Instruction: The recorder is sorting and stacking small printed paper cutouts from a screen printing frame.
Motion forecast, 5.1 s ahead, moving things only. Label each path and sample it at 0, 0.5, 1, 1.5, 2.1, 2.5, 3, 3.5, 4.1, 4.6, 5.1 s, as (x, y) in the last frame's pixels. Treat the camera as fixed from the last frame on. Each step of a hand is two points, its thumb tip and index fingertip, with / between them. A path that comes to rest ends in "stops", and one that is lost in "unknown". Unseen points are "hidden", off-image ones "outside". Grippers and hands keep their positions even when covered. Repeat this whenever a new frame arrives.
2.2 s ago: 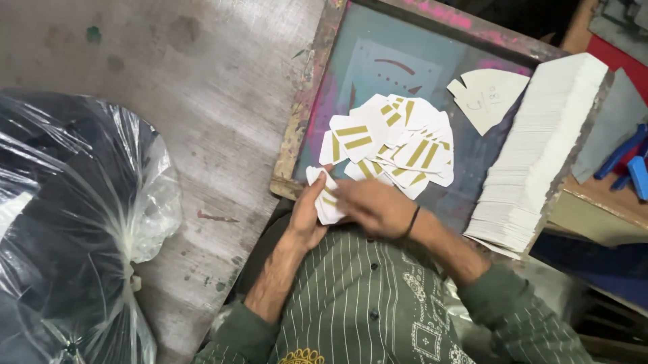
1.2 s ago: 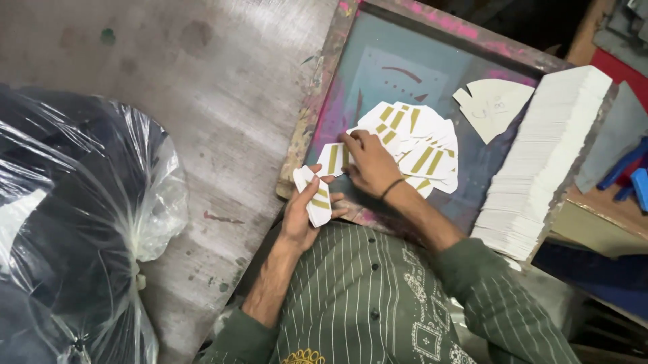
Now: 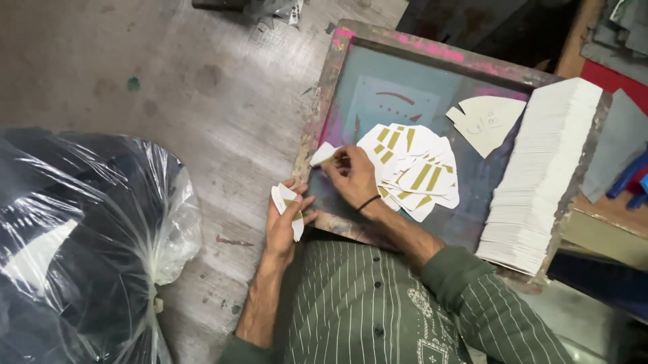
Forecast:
stack of white cutouts with gold stripes: (289, 210) (296, 213) (305, 221) (319, 219) (337, 212) (337, 214) (353, 226) (346, 230) (345, 218) (340, 202) (344, 185)
white cutout with gold stripes: (324, 155) (300, 215) (313, 223) (326, 217) hidden hidden hidden hidden hidden hidden hidden
white cutout with gold stripes and a blank back: hidden (362, 163) (362, 163) (360, 164) (356, 206) (367, 213) (357, 227) (349, 230) hidden hidden hidden
white cutout with gold stripes: (428, 178) (428, 178) (428, 178) (428, 178) (428, 178) (428, 178) (428, 178) (419, 171) (349, 221) hidden hidden
left hand: (298, 199)/(292, 182) (281, 194)/(304, 181) (285, 210)/(310, 190) (281, 192)/(326, 197) (336, 196)/(353, 184) (337, 192)/(355, 183) (341, 193)/(381, 202) (347, 212)/(363, 198) (335, 197)/(351, 189) (341, 187)/(348, 173) (342, 167)/(368, 166)
right hand: (326, 171)/(336, 155) (319, 212)/(306, 196) (379, 162)/(374, 149) (364, 173)/(371, 153) (368, 206)/(364, 195) (387, 202)/(389, 193) (395, 197)/(384, 177) (430, 191)/(423, 163) (405, 160)/(398, 137) (375, 172)/(376, 158) (378, 191)/(372, 175)

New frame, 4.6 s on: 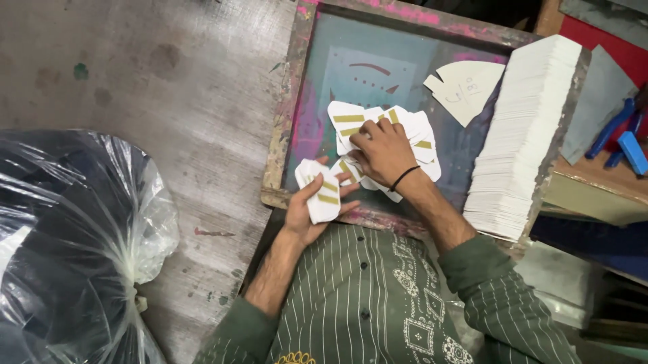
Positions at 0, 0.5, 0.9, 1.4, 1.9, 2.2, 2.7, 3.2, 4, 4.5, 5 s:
stack of white cutouts with gold stripes: (319, 190) (324, 171) (324, 175) (325, 179) (327, 185) (326, 184) (338, 180) (326, 189) (335, 188) (332, 182) (320, 191)
left hand: (318, 174)/(327, 158) (319, 152)/(347, 148) (325, 160)/(330, 146) (314, 160)/(339, 159) (325, 167)/(331, 152) (316, 163)/(343, 158) (361, 199)/(347, 154) (340, 187)/(335, 159) (348, 184)/(343, 156) (332, 165)/(341, 156) (331, 182)/(328, 163)
right hand: (354, 155)/(354, 140) (356, 175)/(349, 159) (377, 150)/(374, 142) (357, 157)/(353, 141) (356, 185)/(349, 169) (349, 186)/(344, 176) (354, 184)/(354, 177) (370, 168)/(376, 150) (390, 149)/(385, 136) (394, 152)/(391, 139) (342, 215)/(339, 201)

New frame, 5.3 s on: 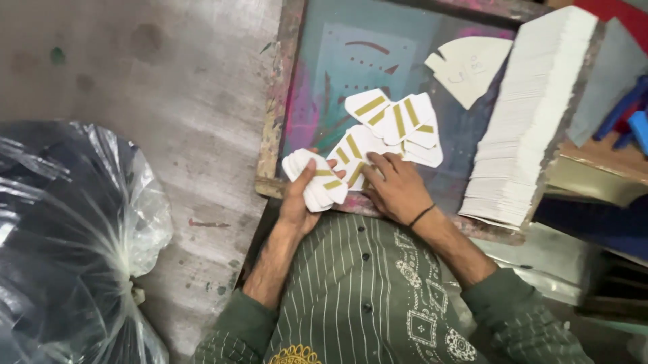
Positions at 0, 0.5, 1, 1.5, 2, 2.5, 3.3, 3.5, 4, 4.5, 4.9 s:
stack of white cutouts with gold stripes: (315, 180) (320, 185) (313, 188) (326, 185) (336, 189) (327, 184) (328, 180) (325, 178) (322, 181) (317, 180) (308, 179)
white cutout with gold stripes: (404, 118) (404, 118) (404, 118) (404, 118) (404, 118) (393, 128) (341, 175) hidden hidden hidden hidden
white cutout with gold stripes: hidden hidden hidden hidden hidden hidden (399, 148) (396, 161) (330, 178) hidden hidden
left hand: (310, 163)/(316, 151) (330, 179)/(324, 154) (297, 168)/(326, 161) (337, 178)/(331, 153) (336, 186)/(353, 171) (327, 190)/(342, 149) (339, 175)/(337, 150) (338, 174)/(331, 147) (328, 175)/(336, 152) (327, 177)/(320, 150) (315, 172)/(310, 149)
right hand: (369, 191)/(366, 168) (351, 199)/(343, 187) (354, 201)/(334, 186) (355, 184)/(353, 176) (352, 173)/(349, 147) (404, 154)/(400, 133) (377, 179)/(376, 165) (410, 163)/(410, 153) (370, 156)/(378, 137) (369, 159)/(365, 135) (368, 187)/(362, 162)

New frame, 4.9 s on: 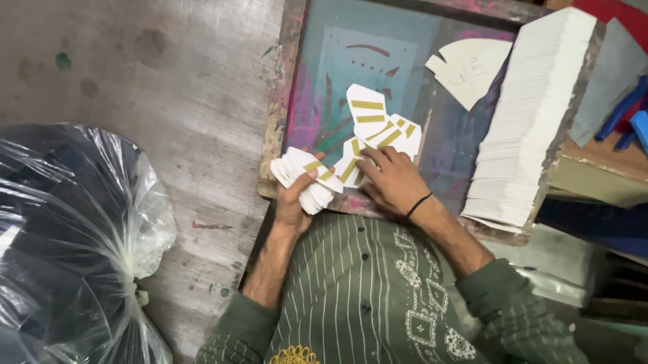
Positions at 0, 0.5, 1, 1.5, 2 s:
stack of white cutouts with gold stripes: (306, 179) (307, 180) (314, 176) (328, 180) (325, 190)
white cutout with gold stripes: (367, 106) (367, 106) (371, 126) (340, 179) hidden
white cutout with gold stripes: (406, 131) (406, 131) (406, 131) (406, 131) (334, 192)
left hand: (313, 172)/(308, 150) (312, 172)/(324, 158) (322, 171)/(330, 154) (339, 178)/(346, 158) (309, 187)/(346, 172)
right hand: (366, 187)/(359, 161) (358, 151)/(353, 133) (363, 164)/(365, 157) (399, 171)/(400, 155) (355, 202)/(350, 194)

